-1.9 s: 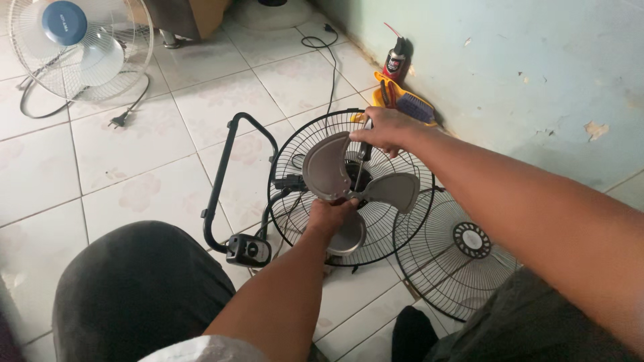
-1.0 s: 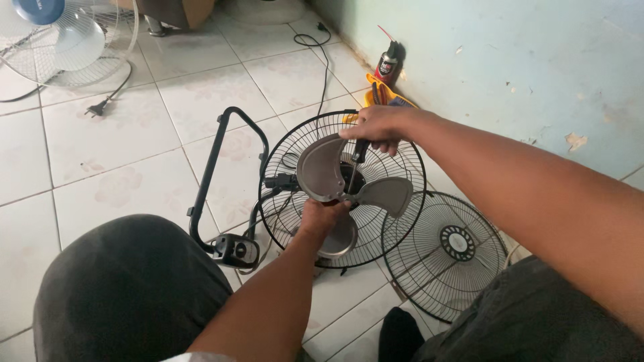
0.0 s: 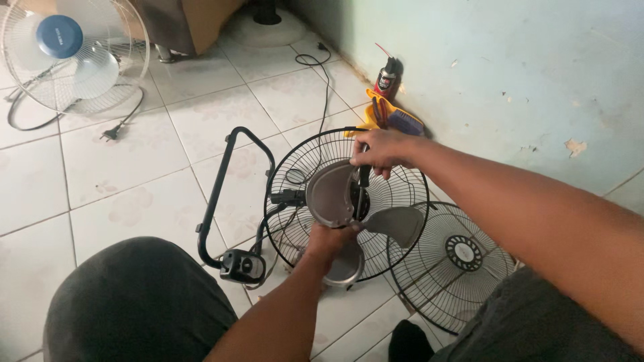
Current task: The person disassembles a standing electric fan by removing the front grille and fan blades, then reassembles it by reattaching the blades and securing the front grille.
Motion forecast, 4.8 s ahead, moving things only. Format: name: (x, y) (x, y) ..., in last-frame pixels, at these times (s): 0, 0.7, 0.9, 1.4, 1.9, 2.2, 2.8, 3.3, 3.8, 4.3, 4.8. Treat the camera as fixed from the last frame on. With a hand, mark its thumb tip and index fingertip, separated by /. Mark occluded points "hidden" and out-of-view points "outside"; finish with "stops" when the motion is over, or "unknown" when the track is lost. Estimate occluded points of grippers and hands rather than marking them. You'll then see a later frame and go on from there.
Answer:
three-blade metal fan propeller: (354, 222) (351, 317) (352, 316) (338, 317) (334, 305) (334, 305) (329, 308) (320, 320) stops
black-handled screwdriver: (363, 179) (384, 245) (367, 279) (355, 295) (369, 343) stops
black fan body with rear grille and stand: (344, 199) (344, 199) (344, 199) (344, 199) (338, 200) (330, 168) (337, 177) (335, 177) (333, 174) (333, 175) (328, 171)
left hand: (358, 229)/(353, 223) (350, 307)/(340, 310) (347, 307)/(336, 310) (320, 284)/(316, 288) (294, 154)/(284, 161) (280, 135)/(270, 148) (283, 196)/(270, 199) (273, 191)/(268, 193) (279, 202)/(271, 204) stops
right hand: (354, 161)/(361, 158) (383, 217)/(389, 214) (370, 255)/(377, 251) (364, 278)/(374, 284) (331, 201)/(358, 194) (332, 187)/(348, 164) (333, 302)/(341, 287) (342, 253)/(349, 256) (330, 188)/(346, 164) (334, 176)/(350, 176) (331, 172)/(355, 166)

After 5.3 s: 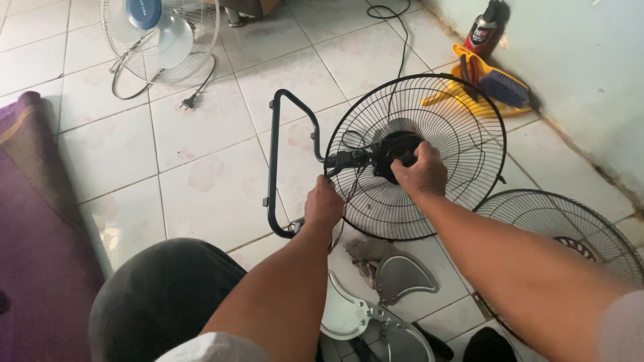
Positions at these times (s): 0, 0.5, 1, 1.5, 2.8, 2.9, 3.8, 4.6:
black fan body with rear grille and stand: (399, 157) (396, 158) (398, 157) (399, 157) (399, 157) (400, 156) (399, 137) (398, 154)
left hand: (332, 186)/(329, 187) (370, 102)/(355, 118) (365, 103)/(349, 120) (346, 187)/(330, 162) (342, 196)/(328, 204) (341, 197)/(327, 205) (338, 181)/(341, 191) (336, 172)/(319, 179)
right hand: (396, 163)/(417, 154) (392, 165)/(415, 153) (397, 158)/(418, 159) (398, 157)/(422, 159) (410, 152)/(419, 162) (410, 152)/(419, 163) (473, 179)/(461, 187) (472, 198)/(461, 203)

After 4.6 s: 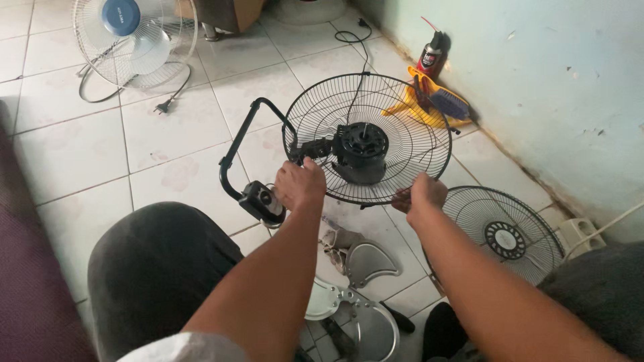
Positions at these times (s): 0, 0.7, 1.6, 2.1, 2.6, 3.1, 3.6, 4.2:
black fan body with rear grille and stand: (359, 150) (369, 151) (367, 155) (360, 174) stops
left hand: (306, 161)/(291, 169) (349, 173)/(346, 168) (307, 167)/(323, 170) (304, 163)/(311, 171) (305, 168)/(308, 169) (306, 168)/(309, 166) (305, 169)/(308, 166) (307, 166)/(308, 172)
right hand: (419, 180)/(410, 185) (423, 182)/(421, 188) (426, 180)/(464, 156) (360, 172)/(375, 149) (371, 175)/(369, 153) (367, 175)/(377, 154) (358, 170)/(378, 155) (357, 166)/(382, 156)

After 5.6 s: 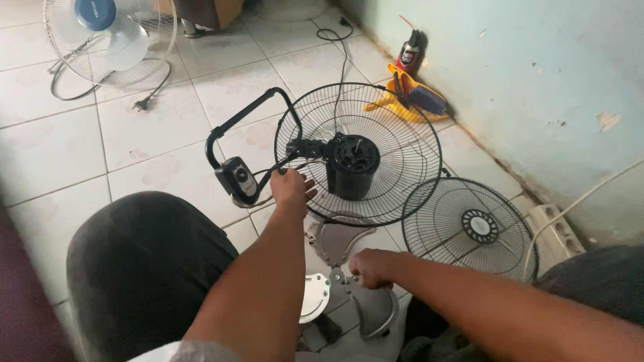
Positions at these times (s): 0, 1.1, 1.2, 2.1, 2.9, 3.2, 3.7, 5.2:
three-blade metal fan propeller: (339, 277) (378, 187) (380, 173) (383, 107) (368, 145) (367, 145) (367, 145) (365, 134)
left hand: (293, 172)/(294, 168) (293, 178)/(295, 175) (295, 176)/(301, 174) (297, 174)/(291, 168) (293, 173)/(293, 167) (294, 173)/(294, 167) (295, 174)/(294, 167) (290, 157)/(288, 163)
right hand: (368, 282)/(363, 279) (406, 180)/(392, 179) (407, 170)/(395, 167) (391, 123)/(389, 115) (354, 139)/(363, 139) (363, 145)/(358, 141) (358, 146)/(359, 142) (354, 148)/(354, 146)

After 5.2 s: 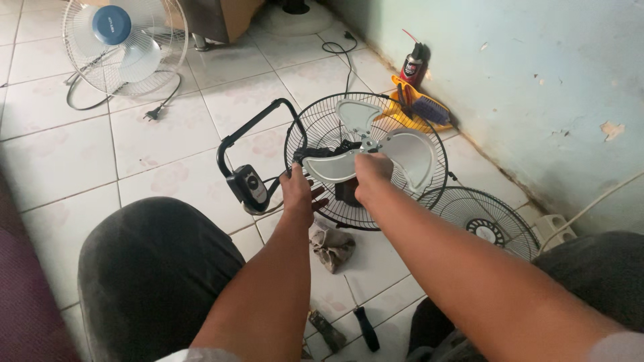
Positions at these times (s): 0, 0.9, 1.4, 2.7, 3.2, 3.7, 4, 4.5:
black-handled screwdriver: (363, 323) (363, 323) (363, 323) (363, 323) (372, 333) (354, 217) (368, 194) (376, 155)
left hand: (295, 166)/(293, 171) (310, 158)/(305, 166) (307, 157)/(314, 168) (309, 159)/(316, 170) (306, 166)/(313, 175) (307, 169)/(310, 179) (308, 167)/(308, 178) (337, 171)/(299, 178)
right hand: (358, 158)/(358, 156) (354, 152)/(360, 149) (374, 133)/(378, 132) (365, 239)/(365, 250) (359, 326)/(369, 322) (357, 218)/(347, 212) (361, 188)/(360, 180) (368, 163)/(376, 149)

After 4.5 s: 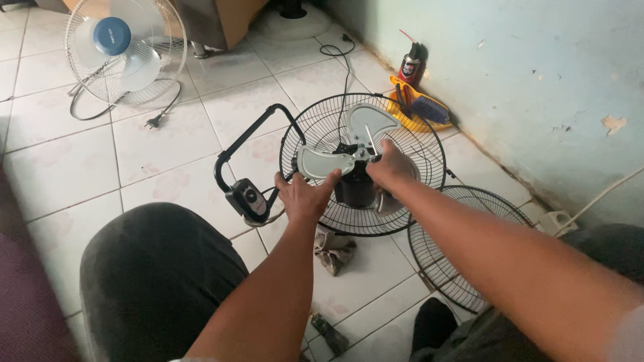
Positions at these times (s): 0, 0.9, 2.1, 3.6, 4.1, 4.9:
three-blade metal fan propeller: (362, 154) (365, 150) (377, 142) stops
black-handled screwdriver: (377, 157) (378, 145) (387, 175) (389, 172) (388, 170) (389, 167)
black fan body with rear grille and stand: (355, 178) (367, 167) stops
left hand: (338, 173)/(300, 180) (344, 144)/(338, 143) (375, 143)/(368, 145) (376, 140)/(365, 143) (376, 137)/(369, 142) (376, 135)/(369, 139)
right hand: (370, 165)/(377, 151) (368, 159)/(378, 162) (377, 181)/(380, 187) (381, 178)/(382, 183) (385, 170)/(385, 183) (379, 167)/(387, 180)

